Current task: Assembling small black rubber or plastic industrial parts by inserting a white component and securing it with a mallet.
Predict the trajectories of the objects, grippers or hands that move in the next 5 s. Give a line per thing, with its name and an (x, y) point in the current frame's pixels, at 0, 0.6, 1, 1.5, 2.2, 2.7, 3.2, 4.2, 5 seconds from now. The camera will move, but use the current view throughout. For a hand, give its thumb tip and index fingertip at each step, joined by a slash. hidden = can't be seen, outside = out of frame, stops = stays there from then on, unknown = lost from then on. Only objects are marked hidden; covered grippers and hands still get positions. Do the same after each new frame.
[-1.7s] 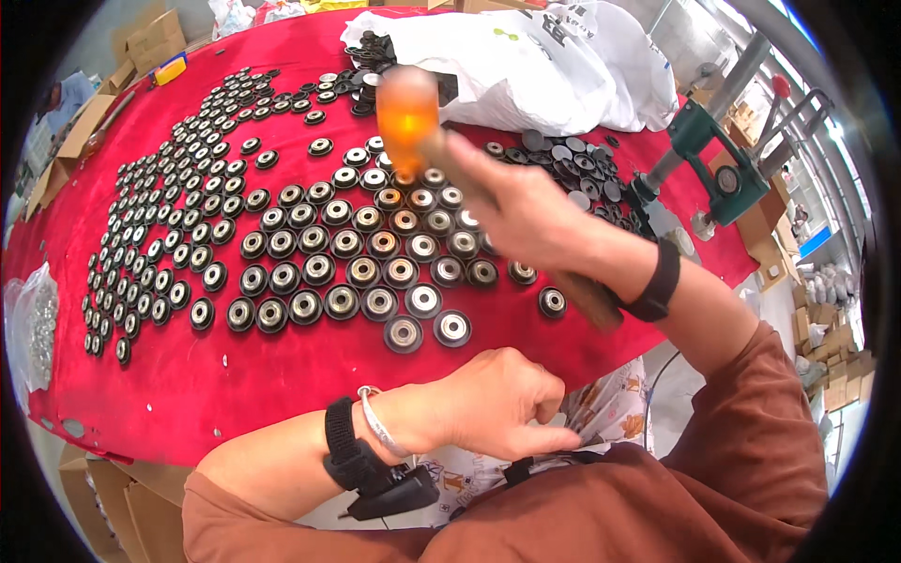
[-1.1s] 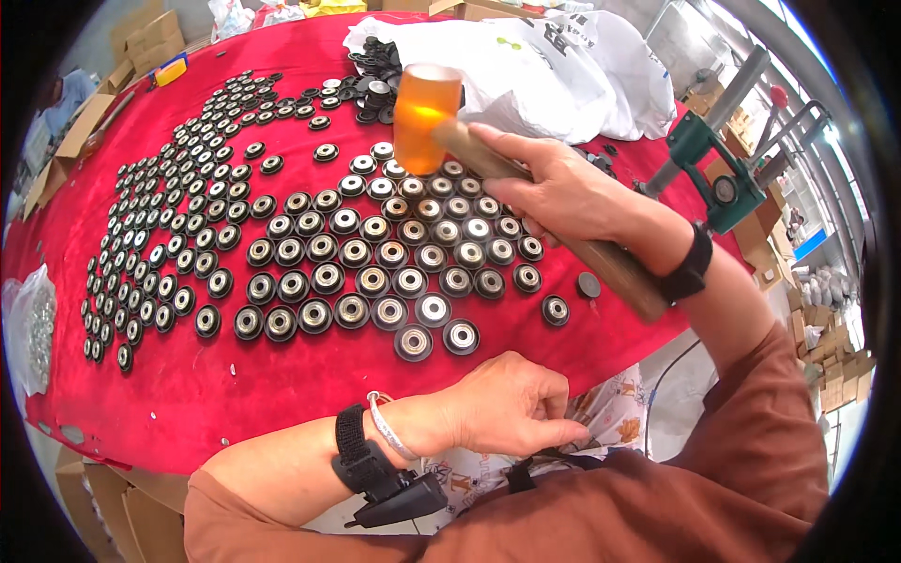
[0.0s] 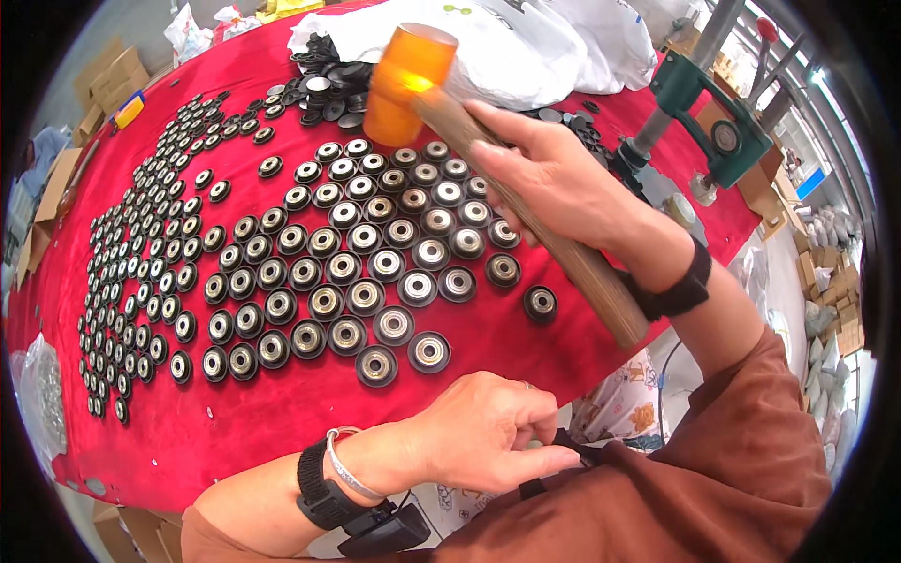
orange-headed mallet with wooden handle: (486, 158) (403, 133) (291, 165) (354, 162) (359, 166) (196, 174) (276, 193) stops
left hand: (564, 460)/(536, 444) (567, 460)/(536, 446) (573, 458)/(538, 443) (573, 455)/(537, 442) (574, 455)/(541, 441) (557, 463)/(542, 438) (508, 448)/(502, 445) (453, 424)/(459, 419) (508, 441)/(495, 433)
right hand: (475, 152)/(459, 110) (381, 126)/(375, 100) (281, 158)/(283, 134) (348, 177)/(342, 144) (347, 169)/(345, 158) (197, 171)/(205, 169) unknown

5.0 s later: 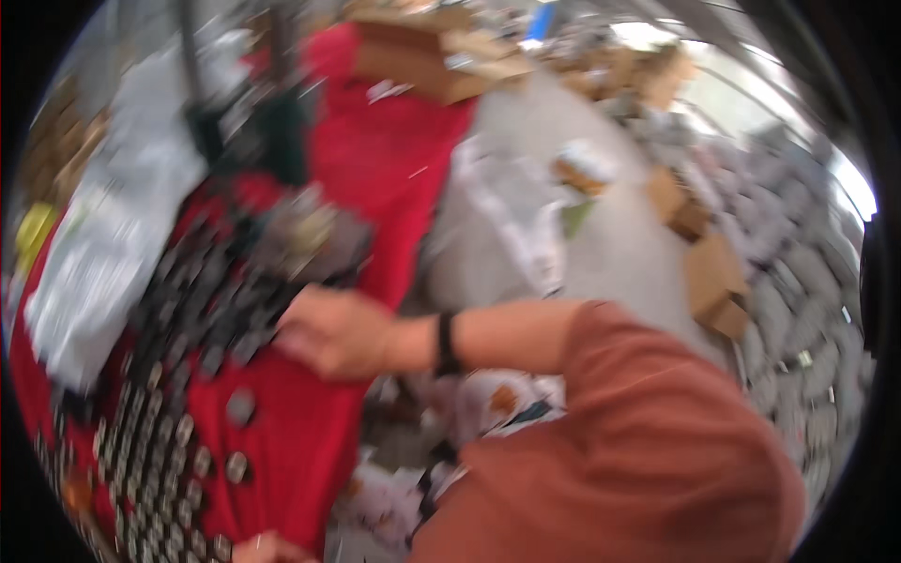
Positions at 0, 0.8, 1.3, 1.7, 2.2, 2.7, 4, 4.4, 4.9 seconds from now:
black plastic cap: (241, 407) (241, 407) (241, 407) (241, 407) (241, 407) (241, 407) (222, 434) (227, 465) (231, 464)
left hand: (313, 561)/(300, 562) (265, 544)/outside unknown
right hand: (292, 345)/(286, 331) (286, 372)/(278, 353) (275, 387)/(272, 359) (270, 384)/(267, 357) (275, 373)/(267, 343) (299, 351)/(300, 330) (238, 429)/(232, 419) (259, 466)/(233, 457) (268, 464)/(240, 456)

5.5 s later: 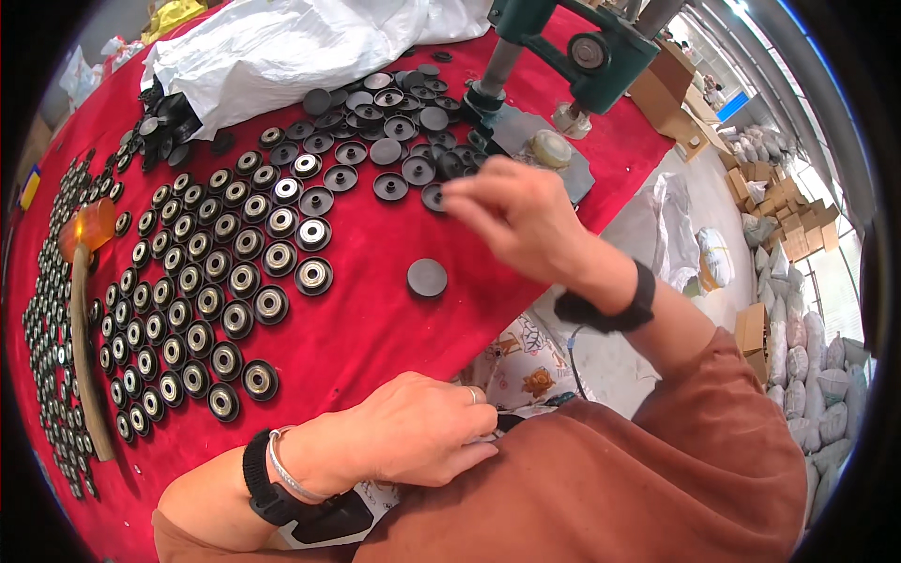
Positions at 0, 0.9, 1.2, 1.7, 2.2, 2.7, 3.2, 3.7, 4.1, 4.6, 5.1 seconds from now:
black plastic cap: (436, 197) (308, 272) (307, 271) (382, 272) (394, 278) stops
black plastic cap: hidden hidden hidden hidden (411, 171) (304, 232) (307, 229) (410, 242) stops
black plastic cap: hidden hidden hidden hidden (337, 179) (337, 179) (337, 179) (345, 174) (310, 202) (285, 215) (289, 219)
black wheel with metal bearing: (314, 276) (313, 277) (311, 276) (383, 279) (394, 282) stops
black wheel with metal bearing: (313, 234) (313, 234) (313, 234) (313, 234) (313, 234) (310, 236) (311, 232) (410, 243) stops
right hand: (450, 220)/(450, 200) (350, 280)/(333, 268) (352, 293)/(338, 279) (413, 284)/(400, 271) (408, 183)/(406, 156) (346, 246)/(325, 229) (370, 244)/(318, 224) (358, 169)/(354, 153) (320, 203)/(311, 183) (327, 222)/(300, 215) (343, 231)/(333, 228)

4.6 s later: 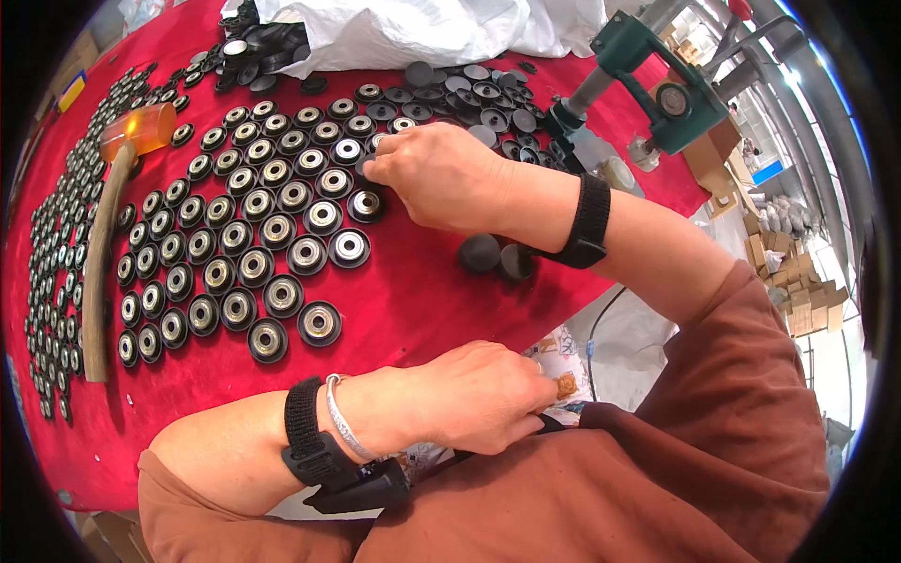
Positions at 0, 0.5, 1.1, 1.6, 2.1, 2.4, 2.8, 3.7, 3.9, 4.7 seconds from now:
black plastic cap: (372, 167) (377, 172) (481, 205) stops
black plastic cap: hidden hidden (476, 171) (373, 181) (362, 190) (431, 184) (457, 171) stops
black plastic cap: hidden hidden hidden hidden hidden hidden (519, 208) (336, 245) (337, 243) (491, 202)
black wheel with metal bearing: (370, 172) (377, 177) (481, 208) stops
black wheel with metal bearing: (366, 203) (366, 203) (366, 203) (366, 203) (361, 199) (433, 191) (457, 176) stops
black wheel with metal bearing: (349, 248) (349, 248) (349, 248) (349, 248) (349, 248) (349, 248) (349, 248) (338, 249) (339, 247) (489, 206)
left hand: (531, 427)/(522, 407) (533, 426)/(525, 411) (531, 425)/(521, 409) (534, 425)/(527, 408) (534, 420)/(528, 406) (527, 425)/(518, 410) (531, 421)/(524, 406) (534, 417)/(521, 404) (528, 410)/(521, 397) (516, 337)/(533, 303)
right hand: (410, 187)/(382, 174) (426, 199)/(415, 193) (494, 165)/(484, 144) (401, 197)/(389, 179) (402, 228)/(383, 207) (493, 194)/(445, 179) (516, 221)/(525, 188) (381, 284)/(383, 267) (396, 279)/(392, 263) (581, 244)/(585, 228)

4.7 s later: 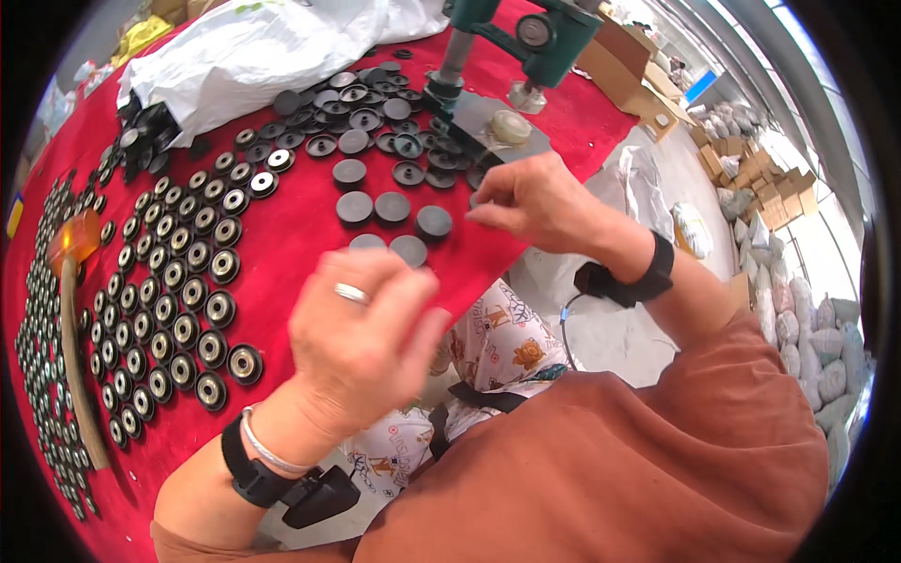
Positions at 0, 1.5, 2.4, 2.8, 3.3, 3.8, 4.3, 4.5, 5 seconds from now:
black plastic cap: (353, 207) hidden (327, 248) (342, 252) stops
black plastic cap: (480, 201) (256, 182) (443, 231) stops
black plastic cap: hidden hidden (406, 174) (399, 174) (277, 161) (282, 165) (333, 200) stops
black wheel with metal bearing: (353, 211) hidden (327, 253) hidden hidden hidden hidden hidden hidden
black wheel with metal bearing: (279, 160) (260, 186) (443, 236) stops
black wheel with metal bearing: (275, 162) (275, 162) (275, 162) (275, 162) (277, 166) (282, 168) (333, 204) stops
left hand: (426, 327)/(424, 290) (440, 346)/(423, 298) (393, 291)/(343, 210) (401, 304)/(359, 233) (408, 308)/(370, 237) (403, 307)/(366, 232) (390, 293)/(333, 210) (386, 296)/(332, 213) (400, 298)/(342, 214)
right hand: (480, 211)/(481, 193) (301, 193)/(282, 186) (414, 159)/(405, 147) (394, 179)/(390, 156) (293, 167)/(288, 158) (332, 169)/(317, 171) (431, 110)/(431, 100) (460, 177)/(479, 145) (362, 155)/(395, 130)

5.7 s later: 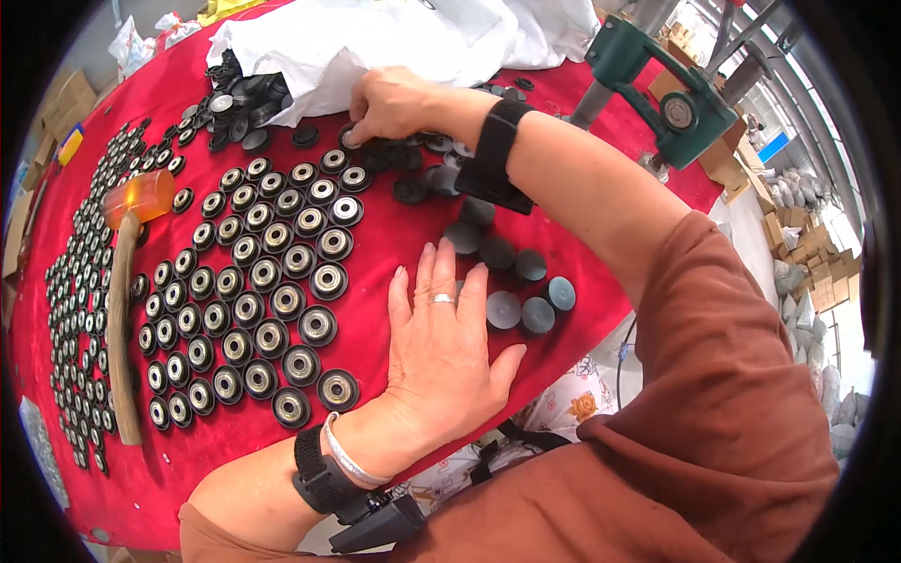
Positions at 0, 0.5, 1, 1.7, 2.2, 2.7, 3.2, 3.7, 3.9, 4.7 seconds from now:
orange-headed mallet with wooden handle: (118, 298) (118, 298) (117, 291) (187, 314) (295, 320) (250, 235) (273, 212) (243, 199) (242, 233) (171, 241)
black wheel with metal bearing: (351, 138) (378, 249) stops
left hand: (502, 350)/(476, 266) (525, 376)/(541, 345) (124, 366)/(99, 355) (185, 468)/(164, 411) (272, 435)/(259, 388) (219, 328)/(219, 301) (256, 265)/(257, 256) (217, 274)/(219, 250) (229, 316)/(225, 288) (160, 338)/(165, 307)
right hand: (354, 142)/(364, 124) (404, 170)/(409, 156) (590, 270)/(594, 265) (593, 270)/(598, 267) stops

